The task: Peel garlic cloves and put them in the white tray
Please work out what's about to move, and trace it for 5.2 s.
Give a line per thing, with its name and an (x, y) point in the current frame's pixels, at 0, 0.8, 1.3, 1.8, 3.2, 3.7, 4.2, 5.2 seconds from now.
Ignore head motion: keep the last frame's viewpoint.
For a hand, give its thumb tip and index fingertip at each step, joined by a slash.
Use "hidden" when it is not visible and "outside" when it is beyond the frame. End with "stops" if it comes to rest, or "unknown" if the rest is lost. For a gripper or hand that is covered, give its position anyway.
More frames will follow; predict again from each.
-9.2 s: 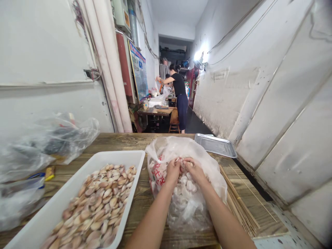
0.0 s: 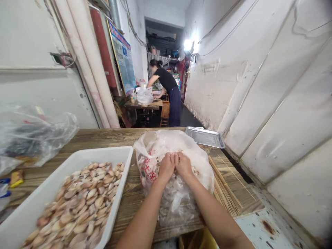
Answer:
bunch of garlic cloves: (174, 157) (172, 157) (175, 156) (172, 159) (176, 156) (174, 156) (174, 157) (168, 159)

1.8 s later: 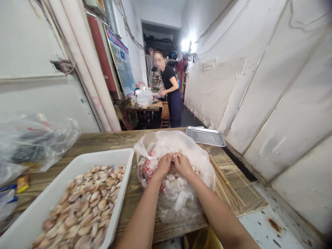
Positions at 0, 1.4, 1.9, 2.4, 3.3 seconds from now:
left hand: (172, 152)/(174, 161) (176, 155)/(176, 155) (176, 152)/(177, 157) (176, 151)/(177, 157) (169, 151)/(170, 155)
right hand: (174, 156)/(171, 156) (179, 151)/(178, 156) (176, 153)/(175, 153) (175, 152)/(173, 153) (179, 150)/(176, 153)

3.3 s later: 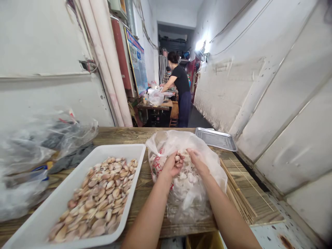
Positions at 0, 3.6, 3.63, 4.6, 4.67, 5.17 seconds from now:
bunch of garlic cloves: (178, 159) (185, 154) (185, 154) (184, 157) (185, 157) (183, 155)
left hand: (179, 151)/(180, 155) (185, 156)/(186, 150) (185, 155)/(185, 149) (186, 154)/(187, 154) (186, 155)/(188, 155) (183, 153)/(185, 157)

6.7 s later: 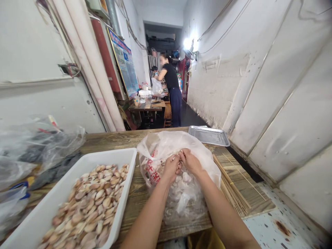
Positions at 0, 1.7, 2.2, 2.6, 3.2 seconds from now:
bunch of garlic cloves: (179, 160) (174, 157) (169, 156) hidden hidden
right hand: (180, 153)/(179, 154) (176, 156)/(174, 158) unknown

